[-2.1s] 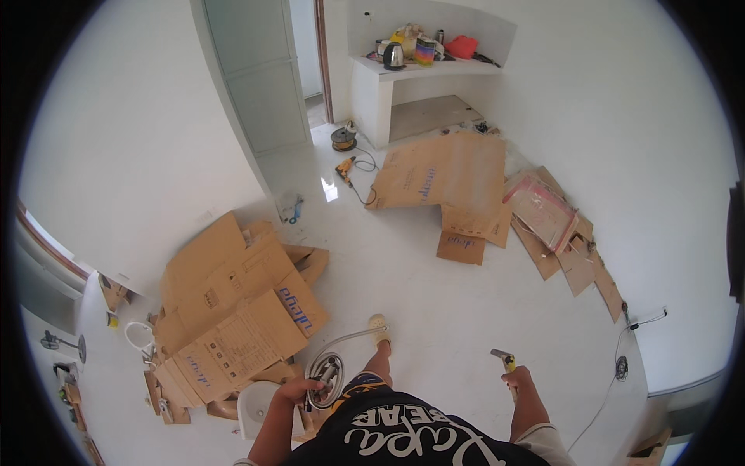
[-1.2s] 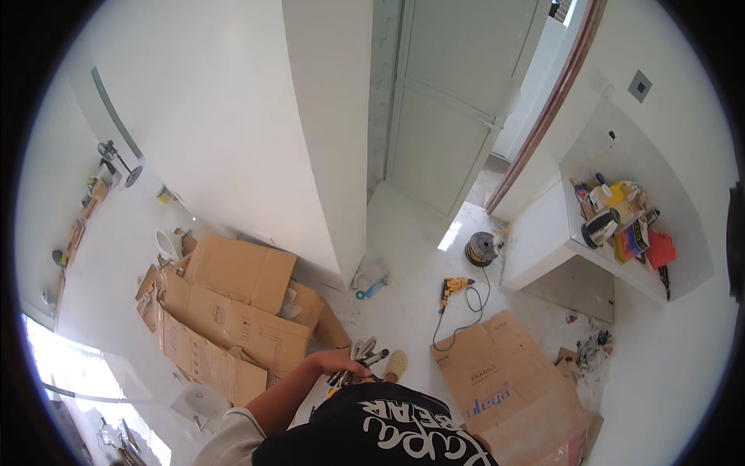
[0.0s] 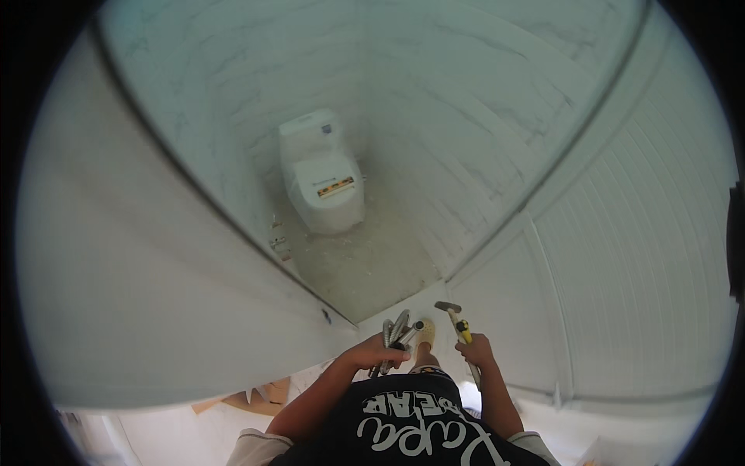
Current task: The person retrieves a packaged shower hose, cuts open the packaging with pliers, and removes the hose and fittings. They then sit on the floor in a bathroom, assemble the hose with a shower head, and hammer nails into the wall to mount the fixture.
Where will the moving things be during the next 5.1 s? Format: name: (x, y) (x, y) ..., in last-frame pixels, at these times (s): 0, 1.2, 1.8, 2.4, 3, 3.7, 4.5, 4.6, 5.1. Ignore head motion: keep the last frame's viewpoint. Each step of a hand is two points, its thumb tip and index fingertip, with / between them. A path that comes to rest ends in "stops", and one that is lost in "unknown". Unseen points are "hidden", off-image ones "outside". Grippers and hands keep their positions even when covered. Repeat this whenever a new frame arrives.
flexible metal hose: (393, 337) (305, 198) (433, 320) outside outside outside outside hidden outside
steel sprayer head: (410, 334) (300, 184) (438, 309) outside outside outside hidden outside outside
yellow and black screwdriver: (464, 333) (425, 197) (445, 282) outside outside outside hidden hidden hidden
wooden-handled hammer: (461, 336) (439, 235) (388, 271) (508, 429) (544, 394) stops
steel and black sprayer holder: hidden hidden (460, 323) outside outside stops
left hand: (408, 360)/(405, 351) (307, 189)/(305, 188) (469, 316)/(428, 316) outside outside outside unknown
right hand: (456, 346)/(462, 348) (425, 209)/(433, 209) (449, 289)/(448, 280) outside outside outside outside unknown

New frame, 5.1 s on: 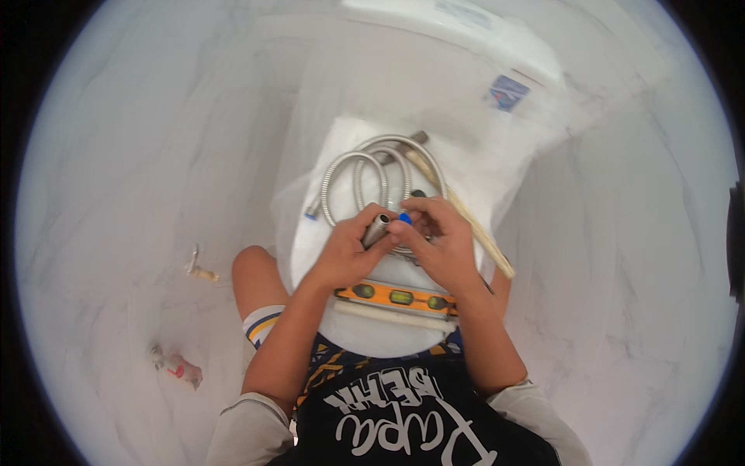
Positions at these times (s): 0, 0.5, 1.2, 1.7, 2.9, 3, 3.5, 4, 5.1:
flexible metal hose: (382, 184) (382, 110) (379, 73) (375, 56) outside outside outside outside outside
steel sprayer head: (375, 231) (379, 152) (379, 108) (369, 79) (332, 30) (331, 26) (335, 21) (332, 18) (325, 5)
small blue plastic cap: (404, 218) (401, 138) (405, 100) (528, 71) hidden hidden hidden hidden hidden
left hand: (399, 237)/(393, 222) (400, 155)/(390, 154) (398, 114)/(392, 112) (392, 74)/(392, 74) (339, 29)/(334, 30) (340, 23)/(338, 24) (343, 19)/(341, 22) (337, 18)/(335, 19) (329, 4)/(329, 6)
right hand: (399, 223)/(401, 211) (405, 146)/(406, 132) (404, 107)/(402, 98) (483, 71)/(491, 56) (356, 25)/(350, 17) (355, 23)/(350, 15) (354, 22)/(353, 13) (348, 16)/(349, 13) (343, 5)/outside

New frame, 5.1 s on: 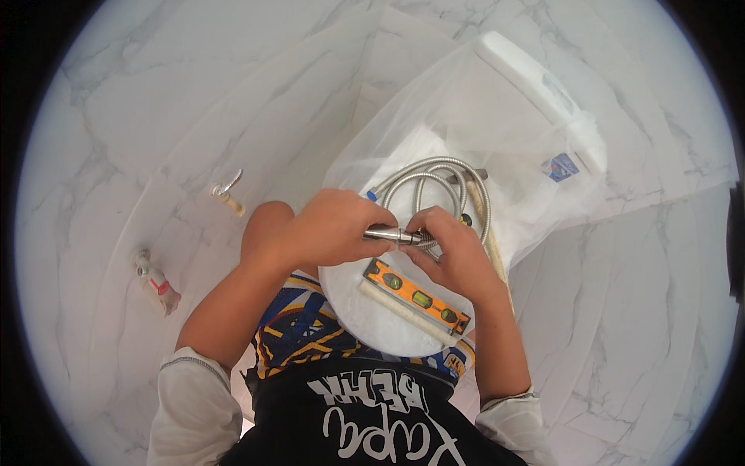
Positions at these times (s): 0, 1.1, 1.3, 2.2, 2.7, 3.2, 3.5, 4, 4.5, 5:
flexible metal hose: (433, 189) (439, 153) (441, 146) (448, 134) (438, 136) (449, 118) (449, 117) (450, 95) (461, 75) (473, 32)
steel sprayer head: (381, 233) (384, 200) (385, 187) (381, 130) hidden hidden hidden hidden hidden (463, 24)
left hand: (386, 246)/(387, 230) (388, 223)/(366, 216) (392, 212)/(365, 210) (423, 141)/(409, 142) (428, 111)/(419, 109) (422, 99)/(416, 99) (423, 84)/(418, 83) (443, 46)/(439, 45) (456, 44)/(450, 37) (465, 33)/(462, 21)
right hand: (404, 253)/(411, 225) (411, 211)/(408, 181) (410, 200)/(401, 162) (425, 118)/(420, 59) (445, 100)/(436, 58) (445, 98)/(439, 76) (445, 91)/(441, 80) (460, 55)/(457, 54) (464, 53)/(461, 55) (477, 41)/(475, 36)

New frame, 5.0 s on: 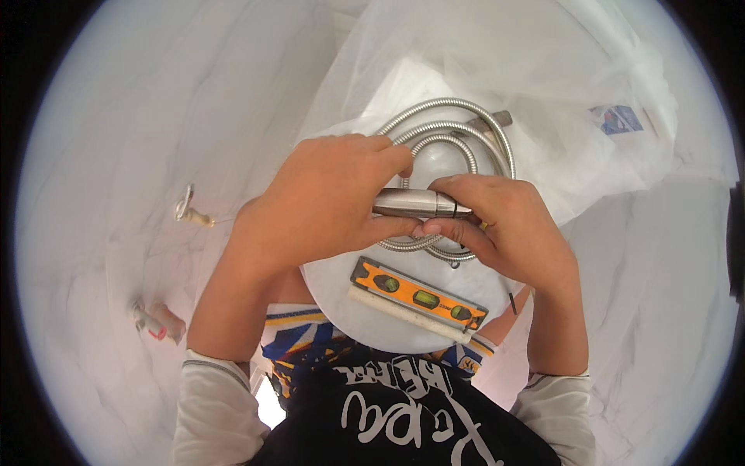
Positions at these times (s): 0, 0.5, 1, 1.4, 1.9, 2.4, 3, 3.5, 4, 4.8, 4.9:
flexible metal hose: (446, 157) (453, 107) (458, 77) (460, 51) (454, 34) (454, 34) outside outside outside outside outside
steel sprayer head: (402, 203) (431, 144) (438, 98) (451, 68) (456, 102) (471, 88) hidden hidden hidden hidden hidden
steel and black sprayer holder: (426, 331) (426, 331) (490, 227) (531, 203) (458, 159) (453, 84) (487, 22) (527, 27) (529, 23) (506, 33) (502, 24)
left hand: (409, 220)/(408, 166) (432, 162)/(426, 142) (433, 118)/(445, 83) (435, 85)/(454, 56) (454, 84)/(472, 47) (420, 8)/(438, 6) outside outside outside outside outside
right hand: (440, 227)/(445, 191) (498, 154)/(528, 111) (486, 165)/(510, 117) (516, 127)/(542, 107) (465, 82)/(480, 66) (488, 118)/(460, 81) unknown

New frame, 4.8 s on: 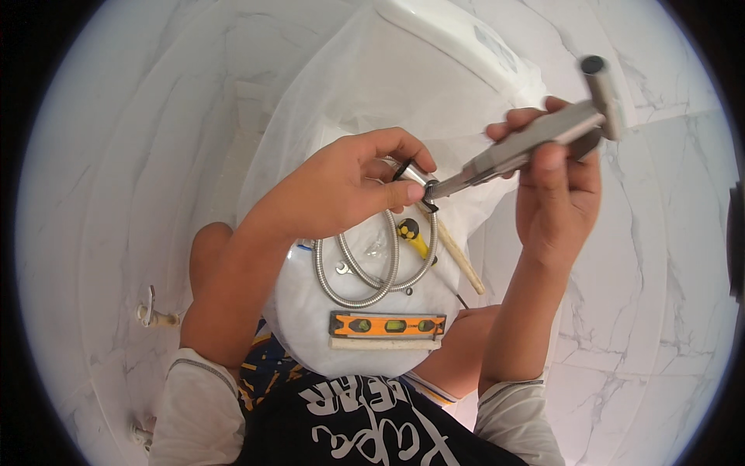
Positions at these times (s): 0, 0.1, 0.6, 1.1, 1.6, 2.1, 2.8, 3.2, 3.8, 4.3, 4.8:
flexible metal hose: (372, 250) (373, 250) (360, 232) (363, 238) (350, 248) (347, 248) (368, 233) (364, 237) (363, 243) stops
steel sprayer head: (549, 130) (576, 135) (571, 152) (527, 105) (515, 98) (496, 106) (524, 139) (456, 157) (434, 171) stops
steel and black sprayer holder: (416, 184) (411, 175) (362, 131) (379, 146) (395, 175) (405, 164) (355, 141) (338, 146) (350, 188) (360, 220) (374, 222)
left hand: (425, 192)/(428, 168) (413, 184)/(415, 161) (350, 110)/(359, 120) (377, 166)/(383, 120) (393, 195)/(408, 148) (403, 182)/(421, 137) (351, 136)/(361, 124) (335, 123)/(342, 132) (375, 242)/(375, 223) (386, 208)/(379, 210) (381, 226)/(385, 206)
right hand: (549, 148)/(543, 103) (574, 153)/(567, 103) (569, 179)/(563, 111) (529, 111)/(515, 75) (518, 114)/(508, 71) (486, 145)/(476, 99) (528, 145)/(523, 109) (458, 152)/(457, 148) (411, 242)/(414, 237) (385, 264)/(387, 250) (389, 268)/(389, 262)

